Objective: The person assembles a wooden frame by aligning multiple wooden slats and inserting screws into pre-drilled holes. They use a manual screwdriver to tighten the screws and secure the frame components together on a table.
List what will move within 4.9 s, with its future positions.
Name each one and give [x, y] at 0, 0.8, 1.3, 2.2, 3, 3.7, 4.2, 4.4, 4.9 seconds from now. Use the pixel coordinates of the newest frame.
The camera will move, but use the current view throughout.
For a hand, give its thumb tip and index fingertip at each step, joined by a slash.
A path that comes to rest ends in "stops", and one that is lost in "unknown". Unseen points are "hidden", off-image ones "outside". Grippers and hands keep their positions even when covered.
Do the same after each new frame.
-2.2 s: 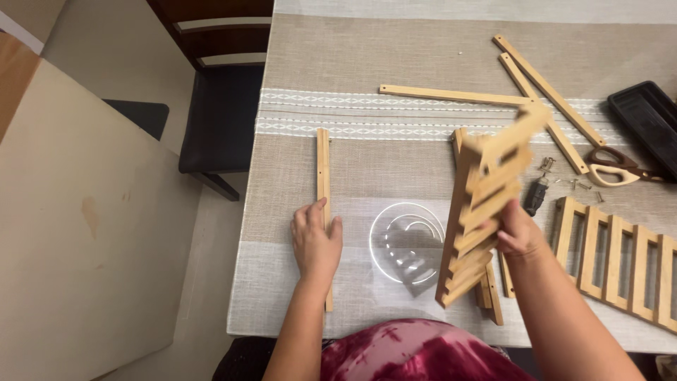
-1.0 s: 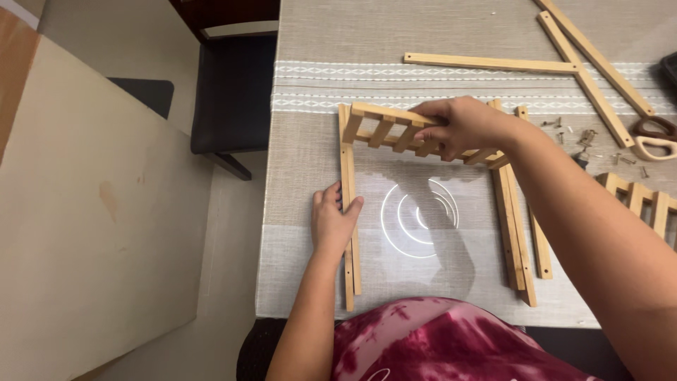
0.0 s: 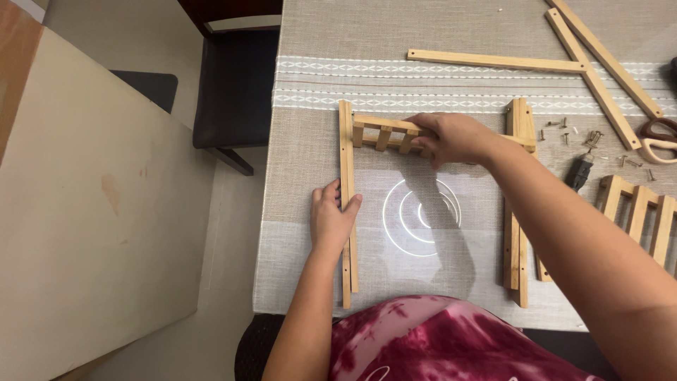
slatted wooden shelf panel: [434, 140] [453, 133] [456, 120] [432, 141] [438, 148] [490, 123] [483, 138] [478, 140] [459, 148]
joined pair of wooden legs: [347, 203] [349, 204] [348, 204] [345, 203] [382, 199] [367, 202] [337, 216] [344, 215] [361, 203]
left hand: [362, 197]/[337, 181] [363, 198]/[337, 182] [357, 198]/[337, 185] [352, 195]/[338, 186] [368, 174]/[387, 156] [334, 169]/[375, 162] [316, 150]/[342, 186] [319, 155]/[349, 179] [360, 154]/[352, 138]
right hand: [414, 147]/[411, 126] [480, 106]/[520, 71] [487, 100]/[531, 58] [478, 109]/[476, 99] [479, 129]/[465, 122] [549, 83]/[537, 56] [534, 90]/[519, 54] [528, 92]/[512, 61] [486, 124]/[526, 78]

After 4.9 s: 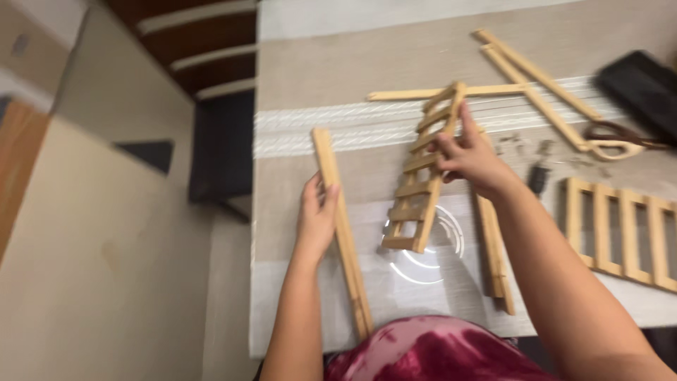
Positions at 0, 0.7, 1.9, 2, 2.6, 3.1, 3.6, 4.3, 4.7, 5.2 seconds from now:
slatted wooden shelf panel: [426, 167] [544, 170] [646, 253] stops
joined pair of wooden legs: [341, 231] [347, 230] [343, 227] [343, 225] [347, 233] [341, 239] [333, 239] [330, 238] [328, 239] [327, 244]
wooden slat with end holes: [444, 93] [444, 93] [441, 86] [440, 87] [430, 169] [422, 178] [419, 182] [417, 185] [414, 175] [411, 175]
joined pair of wooden legs: [491, 228] [491, 228] [491, 228] [491, 228] [491, 228] [491, 228] [477, 214] [476, 232] [497, 223] [497, 220]
wooden slat with end holes: [501, 206] [501, 206] [501, 206] [501, 206] [501, 206] [501, 206] [501, 206] [501, 206] [501, 206] [526, 205]
left hand: [333, 185]/[325, 171] [350, 197]/[335, 183] [344, 197]/[337, 184] [344, 196]/[337, 184] [348, 201]/[333, 177] [349, 205]/[336, 184] [339, 202]/[322, 180] [339, 198]/[330, 185] stops
right hand: [441, 144]/[470, 101] [549, 173]/[563, 158] [442, 125]/[430, 91] [444, 112]/[429, 91] [435, 197]/[415, 175] [415, 197]/[411, 168] [456, 227]/[471, 180] [457, 253]/[465, 201] [476, 243]/[485, 200] [482, 195]/[492, 163]

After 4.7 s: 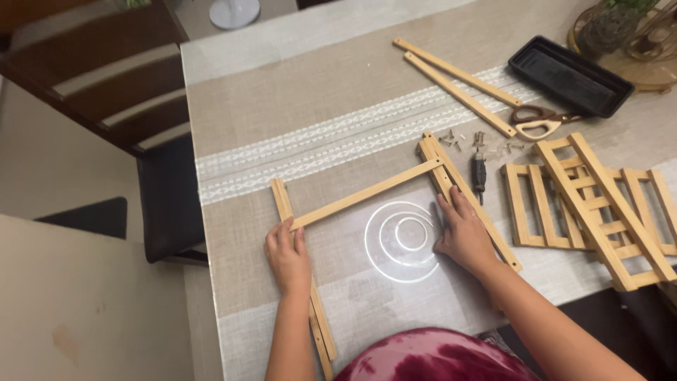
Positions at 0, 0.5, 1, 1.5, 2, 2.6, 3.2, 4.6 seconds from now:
wooden slat with end holes: [474, 203] [472, 198] [471, 207] hidden hidden hidden [459, 205] [470, 205]
left hand: [301, 230]/[292, 221] [302, 234]/[293, 223] [301, 234]/[291, 224] [304, 231]/[285, 219] [305, 229]/[280, 218] stops
right hand: [444, 240]/[441, 197] [438, 192]/[438, 161] [435, 184]/[433, 165] [435, 179]/[439, 151] [438, 180]/[438, 160] [437, 180]/[438, 160] [431, 182]/[446, 150] [439, 184]/[453, 150]

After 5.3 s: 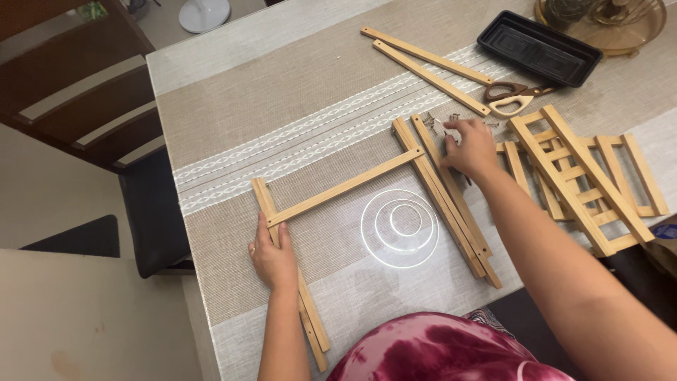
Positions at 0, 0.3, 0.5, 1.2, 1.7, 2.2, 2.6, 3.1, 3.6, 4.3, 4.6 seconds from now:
joined pair of wooden legs: [290, 272] [291, 278] [292, 275] [302, 265] stops
black screwdriver: [464, 175] [464, 175] [464, 175] [464, 175] [464, 175] [464, 175] [464, 175] [464, 175] [465, 145] [445, 128] [446, 129]
small metal screw: hidden hidden hidden [435, 121] [424, 151] [424, 152] [422, 153] [431, 154] [429, 158] stops
left hand: [284, 226]/[261, 215] [284, 227]/[260, 215] [290, 227]/[261, 214] [361, 195]/[354, 177] [416, 173]/[408, 154] [411, 164]/[411, 154] [411, 166]/[410, 155] [431, 159]/[426, 152] stops
right hand: [447, 144]/[448, 128] [437, 143]/[432, 131] [439, 145]/[435, 133] [435, 137]/[430, 131] [427, 156]/[425, 150] [431, 153]/[424, 150] [432, 157]/[421, 152] [444, 154]/[433, 147] [458, 160]/[459, 132] [441, 145]/[441, 117] [433, 147]/[439, 125]

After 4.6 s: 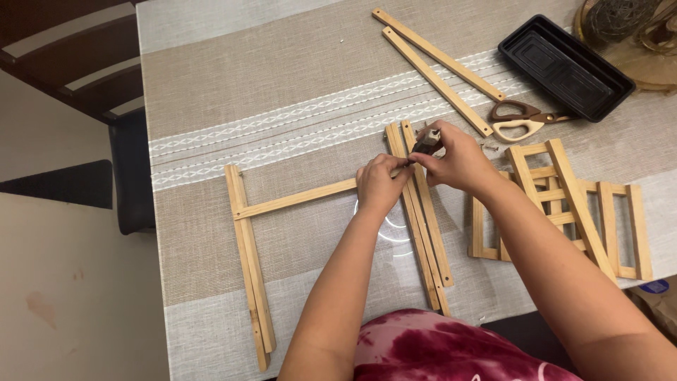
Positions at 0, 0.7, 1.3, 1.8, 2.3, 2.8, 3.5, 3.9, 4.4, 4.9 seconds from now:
wooden slat with end holes: [320, 192] [327, 189] [329, 190] [328, 193] [326, 194] [334, 187] stops
black screwdriver: [425, 145] [408, 152] [420, 149] [417, 157] [428, 157] [413, 153] [416, 154] [422, 153] [430, 145] [437, 145]
left hand: [412, 169]/[406, 164] [411, 166]/[406, 162] [418, 167]/[411, 158] [415, 174]/[409, 164] [414, 177]/[411, 167] [418, 164]/[415, 161] [421, 166]/[416, 163] [420, 172]/[413, 162] [432, 163]/[421, 148] [431, 158]/[429, 144]
right hand: [410, 161]/[421, 138] [414, 154]/[420, 140] [411, 147]/[431, 150] [420, 158]/[426, 147] [414, 147]/[436, 153] [415, 146]/[415, 134] [416, 158]/[413, 144] [414, 153]/[420, 140] [419, 138]/[442, 144] [436, 158]/[432, 146]

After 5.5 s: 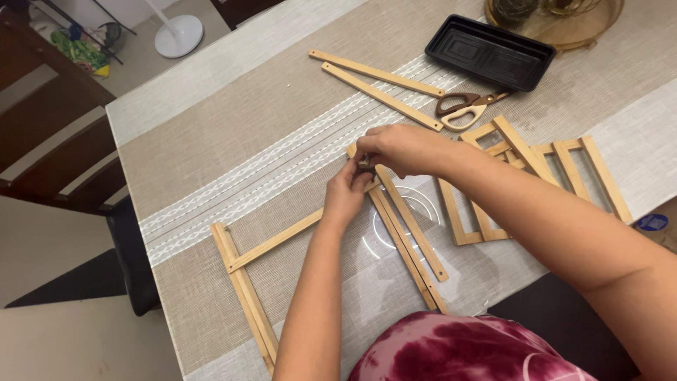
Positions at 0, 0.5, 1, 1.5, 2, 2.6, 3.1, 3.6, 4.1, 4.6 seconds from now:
left hand: [369, 174]/[363, 153] [369, 191]/[367, 178] [369, 197]/[367, 180] [368, 197]/[367, 178] [383, 182]/[368, 169] [375, 180]/[373, 165] [377, 179]/[371, 168] [380, 195]/[369, 170] [383, 211]/[370, 178] [381, 209]/[371, 182]
right hand: [379, 165]/[367, 158] [374, 163]/[369, 150] [369, 169]/[374, 152] [361, 150]/[380, 150] [355, 146]/[382, 162] [375, 181]/[368, 170] [358, 168]/[373, 154] [378, 171]/[371, 165] [372, 170]/[373, 159] [357, 170]/[370, 169]

